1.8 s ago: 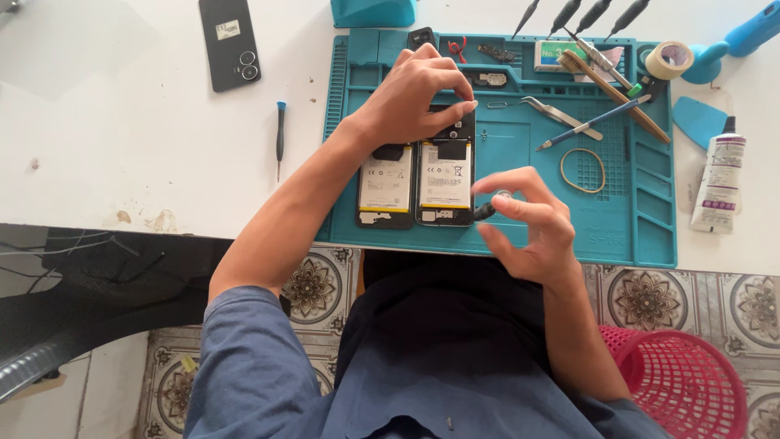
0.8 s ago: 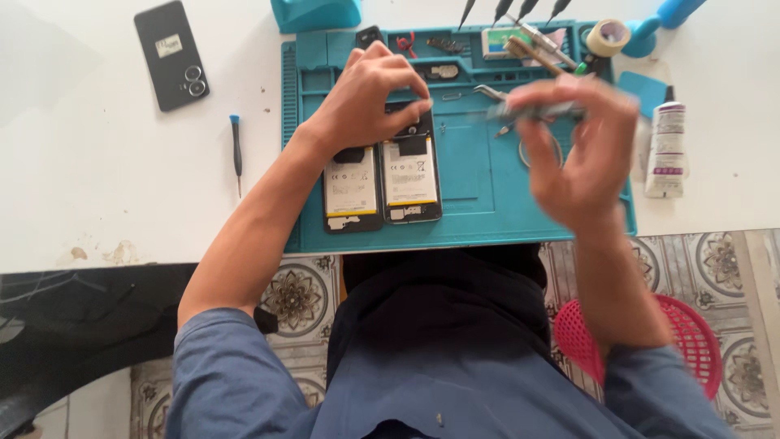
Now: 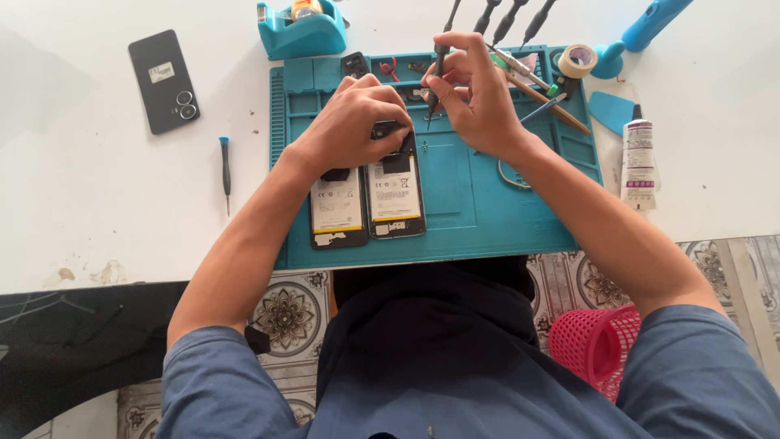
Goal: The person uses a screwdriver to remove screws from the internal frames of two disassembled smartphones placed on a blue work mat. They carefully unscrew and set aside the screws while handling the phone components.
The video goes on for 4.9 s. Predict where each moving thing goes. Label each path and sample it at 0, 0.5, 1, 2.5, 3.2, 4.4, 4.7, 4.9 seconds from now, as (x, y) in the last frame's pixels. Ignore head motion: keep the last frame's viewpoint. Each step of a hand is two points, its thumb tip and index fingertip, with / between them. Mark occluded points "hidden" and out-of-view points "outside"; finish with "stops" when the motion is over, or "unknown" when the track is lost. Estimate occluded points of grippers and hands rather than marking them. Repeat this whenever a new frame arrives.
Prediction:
dark precision screwdriver with silver cap: (435, 83) (430, 90) (431, 91) (441, 82) (394, 196) (412, 212) (412, 219) (413, 220)
left hand: (402, 136)/(406, 132) (402, 134)/(406, 129) (409, 144)/(407, 132) (393, 103)/(403, 106) (405, 111)/(401, 112) (404, 120)/(400, 118) stops
right hand: (430, 82)/(439, 39) (424, 90)/(429, 50) (432, 87)/(438, 51) (439, 87)/(472, 43) (398, 210)/(376, 182) (395, 231)/(403, 187) (399, 229)/(410, 199) (408, 236)/(416, 206)

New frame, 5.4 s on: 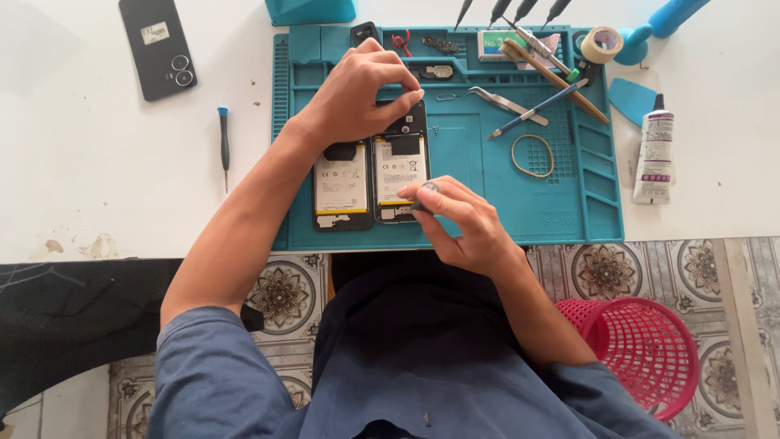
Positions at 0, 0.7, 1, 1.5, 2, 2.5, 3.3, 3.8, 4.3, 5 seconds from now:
dark precision screwdriver with silver cap: (422, 199) (421, 207) (425, 206) (427, 207) (488, 153) (479, 143) (478, 143) (478, 145) (478, 140) (485, 138)
left hand: (417, 98)/(413, 93) (418, 99)/(414, 94) (418, 100)/(414, 96) (418, 105)/(416, 99) (417, 145)/(427, 134) (416, 140)/(428, 127) (428, 143)/(432, 129) (431, 140)/(425, 133) (434, 138)/(429, 131) (438, 141)/(434, 133)
right hand: (412, 221)/(422, 192) (408, 234)/(420, 209) (395, 228)/(411, 198) (404, 224)/(418, 197) (467, 156)/(513, 142) (467, 143)/(482, 138) (468, 146)/(490, 131) (467, 149)/(491, 132) (468, 144)/(491, 127) (474, 141)/(512, 119)

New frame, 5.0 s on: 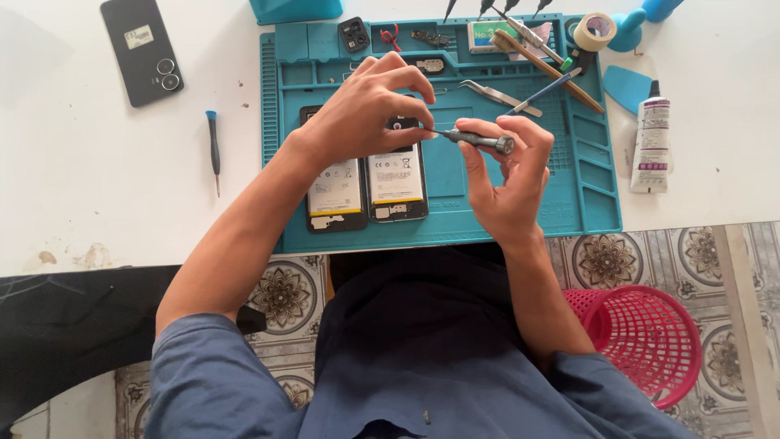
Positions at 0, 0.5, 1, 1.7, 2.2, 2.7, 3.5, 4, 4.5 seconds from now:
dark precision screwdriver with silver cap: (474, 139) (476, 154) (418, 187) (393, 198) (388, 201) (375, 209) (370, 207) (373, 204) (378, 211)
left hand: (429, 143)/(425, 134) (419, 98)/(424, 97) (417, 96)/(411, 92) (396, 186)/(434, 99) (394, 200)/(438, 107) (419, 123)/(412, 77) (417, 117)/(409, 83) (417, 117)/(410, 85) (405, 110)/(412, 87)
right hand: (464, 142)/(500, 121) (460, 161)/(515, 140) (413, 197)/(440, 168) (391, 209)/(409, 180) (384, 213)/(394, 184) (368, 225)/(367, 197) (366, 221)/(371, 189) (373, 224)/(380, 195) (365, 235)/(372, 196)

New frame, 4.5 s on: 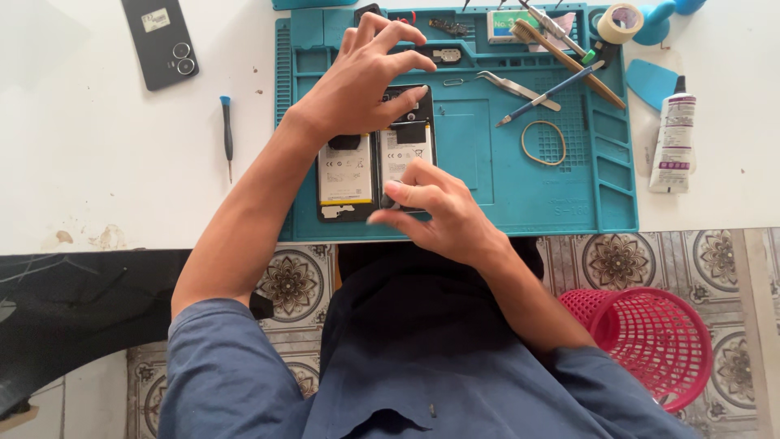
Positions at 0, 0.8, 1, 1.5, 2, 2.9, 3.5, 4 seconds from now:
dark precision screwdriver with silver cap: (389, 199) (379, 195) (390, 186) (476, 37) (459, 41) (461, 33) stops
left hand: (419, 96)/(426, 72) (422, 99)/(427, 76) (421, 102)/(427, 77) (422, 110)/(427, 79) (421, 112)/(427, 80) (435, 109)/(427, 90) (430, 94)/(425, 85) (435, 90)/(433, 81)
right hand: (375, 223)/(383, 182) (381, 212)/(374, 185) (387, 197)/(393, 168) (483, 39)/outside (456, 41)/outside (461, 40)/outside (462, 42)/outside (462, 45)/outside

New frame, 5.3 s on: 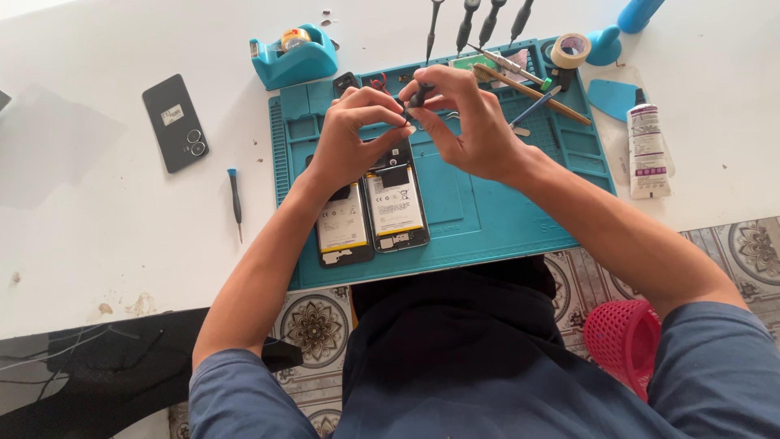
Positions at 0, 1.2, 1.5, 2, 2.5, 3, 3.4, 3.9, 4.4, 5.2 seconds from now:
dark precision screwdriver with silver cap: (417, 99) (425, 100) (423, 106) (426, 107) (448, 183) (433, 200) (434, 200) (433, 205) (438, 205) (409, 230)
left hand: (409, 134)/(405, 126) (386, 107)/(391, 113) (390, 112)/(391, 115) (395, 116)/(391, 115) (398, 127)/(393, 125) (400, 175)/(392, 131) (390, 244)/(412, 133) (390, 247)/(415, 136) (391, 250)/(417, 137) (382, 241)/(407, 134)
right hand: (415, 113)/(420, 74) (422, 111)/(432, 68) (421, 124)/(428, 78) (423, 124)/(430, 80) (452, 195)/(457, 165) (430, 210)/(462, 183) (430, 208)/(462, 184) (430, 212)/(459, 186) (433, 213)/(465, 185) (409, 242)/(422, 212)

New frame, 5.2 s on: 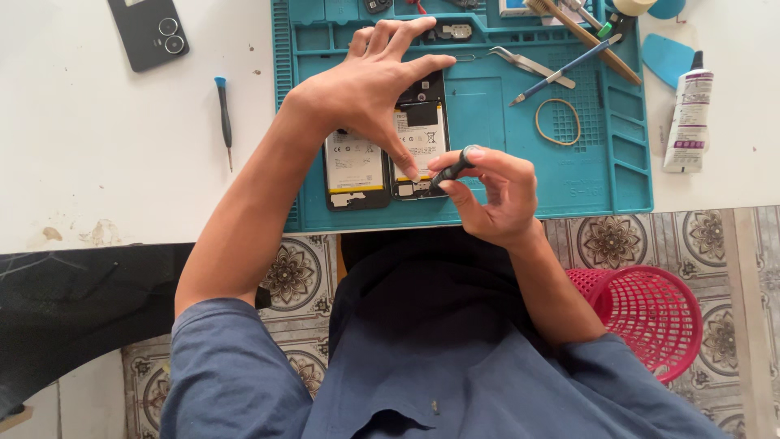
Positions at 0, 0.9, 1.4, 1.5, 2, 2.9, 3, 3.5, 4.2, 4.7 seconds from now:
dark precision screwdriver with silver cap: (451, 172) (435, 175) (434, 184) (434, 182) (432, 184) (422, 180) (422, 185) (513, 36) (505, 41) (503, 31)
left hand: (404, 183)/(449, 60) (393, 211)/(446, 65) (404, 212)/(449, 69) (399, 214)/(449, 71) (394, 213)/(450, 71) (397, 210)/(452, 74) (401, 207)/(453, 77) (447, 150)/(436, 80) (452, 144)/(440, 79) (457, 120)/(440, 81)
right hand: (445, 185)/(475, 152) (431, 185)/(454, 154) (422, 201)/(435, 167) (432, 202)/(440, 179) (426, 197)/(433, 167) (422, 202)/(422, 179) (419, 202)/(421, 180) (517, 15)/outside (503, 27)/outside (510, 20)/outside

